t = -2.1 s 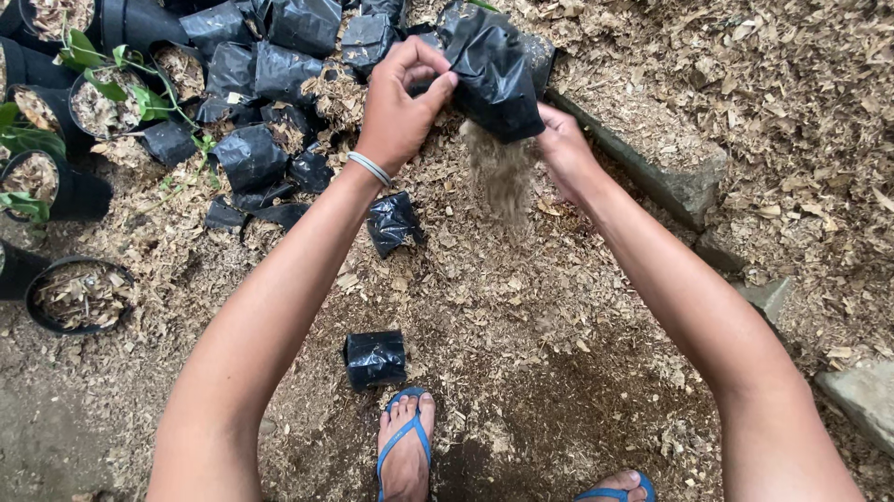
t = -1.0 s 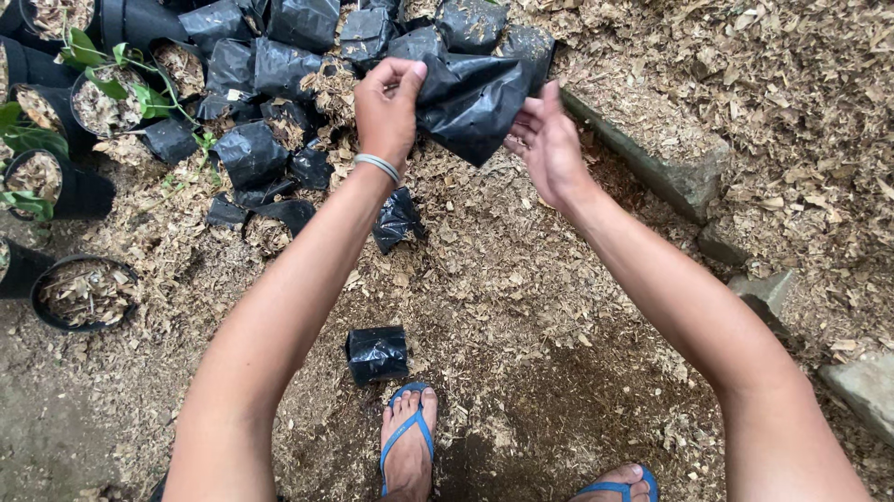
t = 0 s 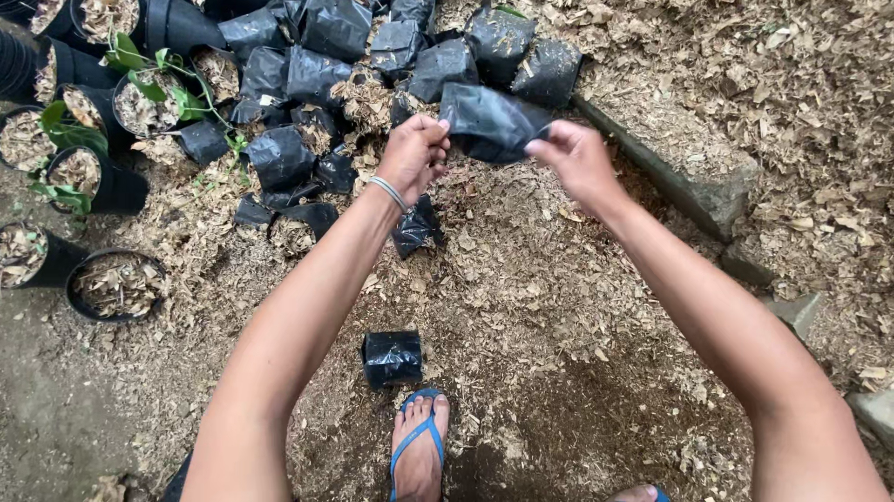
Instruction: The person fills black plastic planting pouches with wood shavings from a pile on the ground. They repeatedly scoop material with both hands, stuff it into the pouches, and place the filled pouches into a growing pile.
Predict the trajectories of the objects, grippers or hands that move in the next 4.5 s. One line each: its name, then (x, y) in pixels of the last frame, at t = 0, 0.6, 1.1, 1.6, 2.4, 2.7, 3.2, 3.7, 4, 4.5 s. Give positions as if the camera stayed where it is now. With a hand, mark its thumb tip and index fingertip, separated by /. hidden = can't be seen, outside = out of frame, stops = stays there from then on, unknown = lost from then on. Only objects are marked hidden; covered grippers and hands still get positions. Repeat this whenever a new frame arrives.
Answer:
black plastic planting pouch: (492, 123) (203, 393) (225, 467) (225, 467) hidden hidden hidden hidden hidden hidden
black plastic planting pouch: (391, 358) (391, 358) (391, 358) (415, 258) (462, 186) (450, 181) (474, 165) (482, 144) (513, 149) (542, 140)
left hand: (448, 126)/(441, 139) (159, 359)/(118, 380) (391, 389)/(379, 318) (418, 288)/(417, 230) (469, 226)/(461, 166) (466, 215)/(453, 152) (455, 119)/(481, 145) (464, 104)/(468, 105) (513, 117)/(507, 97) (550, 119)/(541, 89)
right hand: (525, 151)/(528, 158) (562, 184)/(561, 185) (517, 212)/(518, 198) (479, 222)/(477, 223) (510, 178)/(508, 182) (546, 161)/(554, 133) (515, 165)/(512, 152) (541, 150)/(506, 157) (559, 144)/(512, 138) (586, 139)/(532, 137)

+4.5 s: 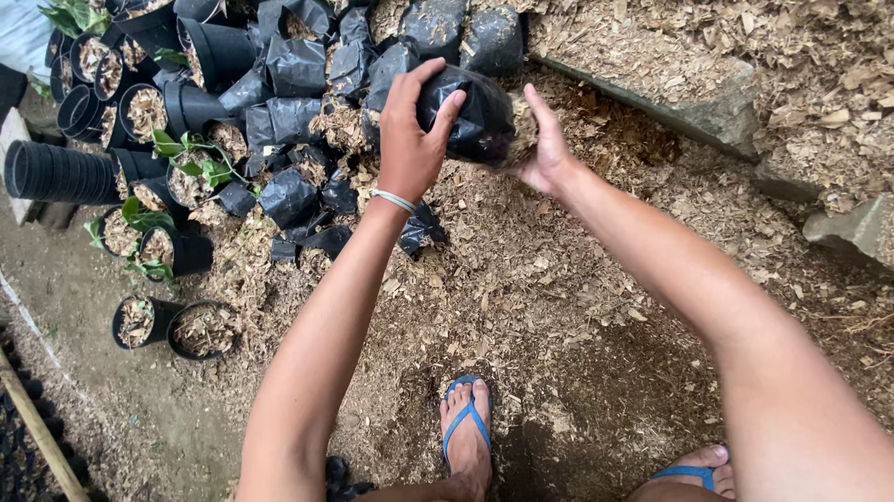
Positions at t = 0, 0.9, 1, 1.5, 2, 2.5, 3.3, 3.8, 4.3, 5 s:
black plastic planting pouch: (468, 114) (448, 110) (442, 117) (399, 194) (307, 498) hidden hidden hidden hidden hidden
clump of wood shavings: (520, 137) (520, 117) (522, 121) (505, 132) hidden hidden hidden hidden hidden hidden
left hand: (460, 93)/(441, 64) (410, 94)/(405, 62) (403, 93)/(403, 67) (377, 169)/(381, 155) (362, 470)/(345, 459) (422, 349)/(399, 329) (506, 173)/(527, 188) outside (447, 147)/(419, 120) (488, 267)/(454, 237)
right hand: (531, 86)/(484, 101) (514, 111)/(518, 104) (523, 112)/(530, 107) (532, 104)/(533, 94) (520, 222)/(490, 161) (511, 190)/(525, 124) (525, 162)/(584, 143) outside (549, 80)/(591, 34) (618, 164)/(652, 141)

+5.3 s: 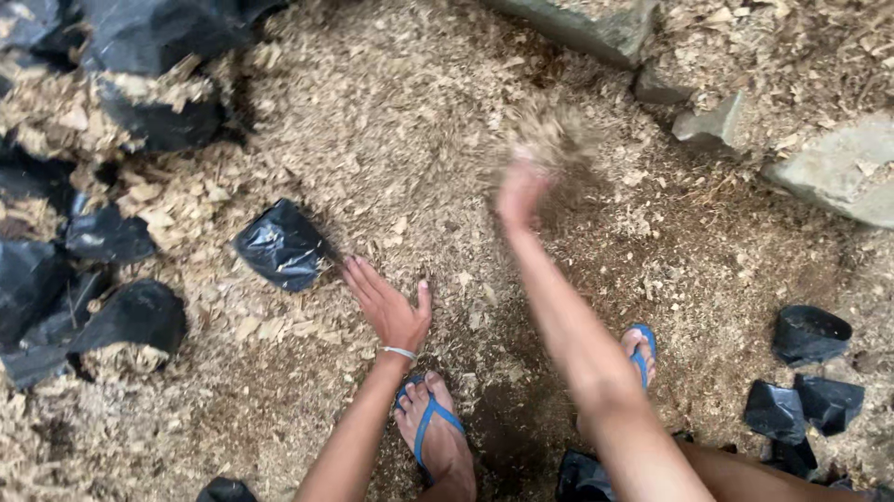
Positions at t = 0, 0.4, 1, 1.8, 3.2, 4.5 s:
small crumpled black plastic pouch: (284, 245) (284, 245) (284, 245) (324, 291) (265, 396) (265, 396)
left hand: (420, 281)/(354, 260) (413, 295)/(350, 277) (449, 270)/(382, 238) (435, 245)/(372, 240) unknown
right hand: (517, 153)/(534, 140) (569, 176)/(591, 150) (453, 77)/(466, 88) (408, 117)/(433, 86) unknown

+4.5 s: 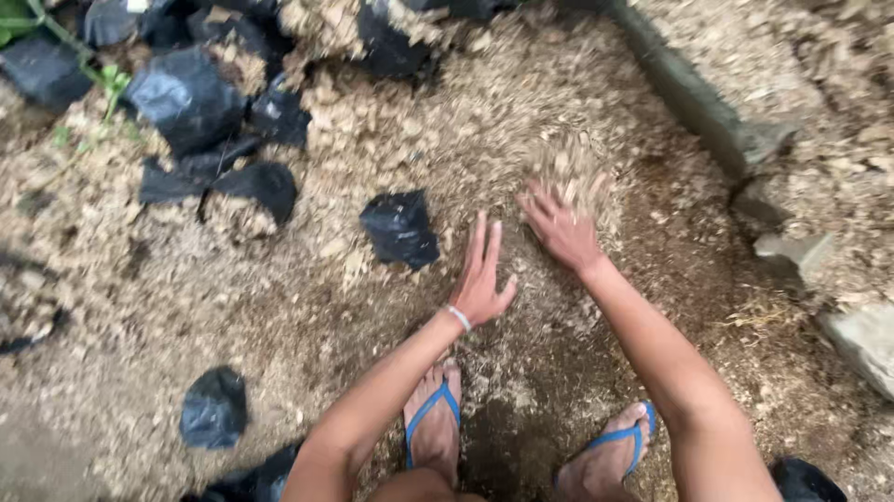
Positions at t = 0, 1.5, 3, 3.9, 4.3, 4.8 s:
left hand: (512, 278)/(492, 222) (431, 137)/(362, 142) (488, 98)/(428, 66) (420, 225)/(370, 185) (415, 220)/(369, 176) (417, 170)/(367, 129)
right hand: (528, 224)/(514, 198) (500, 187)/(509, 144) outside (416, 155)/(427, 126) (415, 137)/(431, 112) (510, 97)/(525, 67)

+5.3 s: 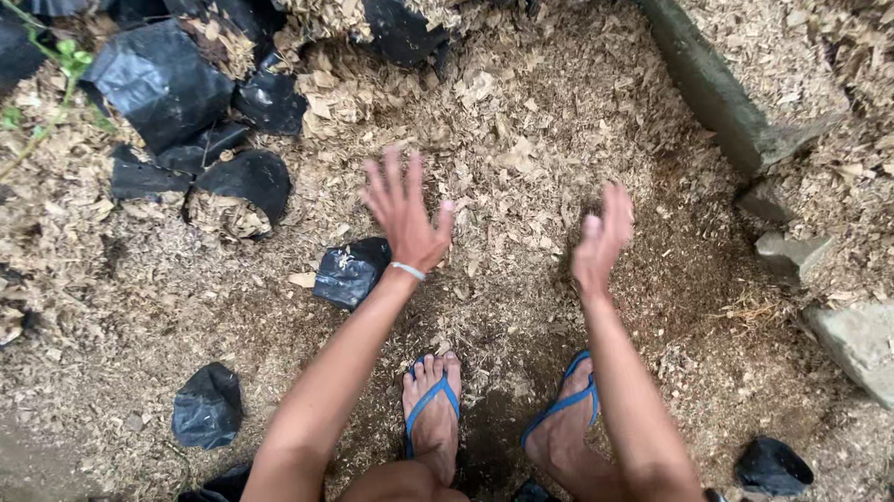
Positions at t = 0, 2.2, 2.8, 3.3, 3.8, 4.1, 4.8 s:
left hand: (447, 198)/(413, 152) (409, 203)/(373, 159) (358, 252)/(308, 216) (361, 226)/(282, 206) (457, 185)/(412, 125) (431, 128)/(368, 76) (411, 141)/(369, 88)
right hand: (585, 212)/(589, 184) (493, 314)/(455, 279) (423, 315)/(376, 272) (472, 255)/(440, 220) (529, 172)/(525, 129) (579, 98)/(606, 80) (418, 160)/(437, 117)

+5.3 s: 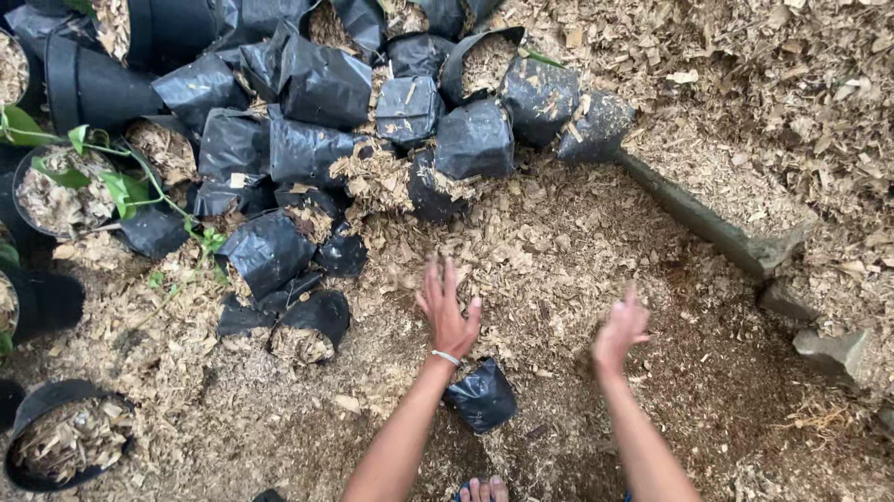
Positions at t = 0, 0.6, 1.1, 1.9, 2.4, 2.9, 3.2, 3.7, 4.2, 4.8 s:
small crumpled black plastic pouch: (482, 396) (482, 396) (482, 396) (482, 396) (485, 427) (367, 461) (390, 419) stops
left hand: (475, 294)/(442, 255) (487, 301)/(460, 273) (531, 321)/(511, 304) (498, 287)/(484, 247) (495, 447)/(453, 391) (391, 468)/(340, 414) (385, 375)/(299, 368) (502, 309)/(448, 278) (435, 275)/(391, 251) (425, 271)/(394, 243)
right hand: (621, 299)/(631, 284) (517, 267)/(542, 241) (558, 329)/(556, 326) (590, 268)/(592, 233) (504, 289)/(486, 261) (532, 320)/(496, 313) (610, 270)/(642, 234) (554, 241)/(578, 214) (496, 257)/(508, 223) (461, 263)/(464, 229)

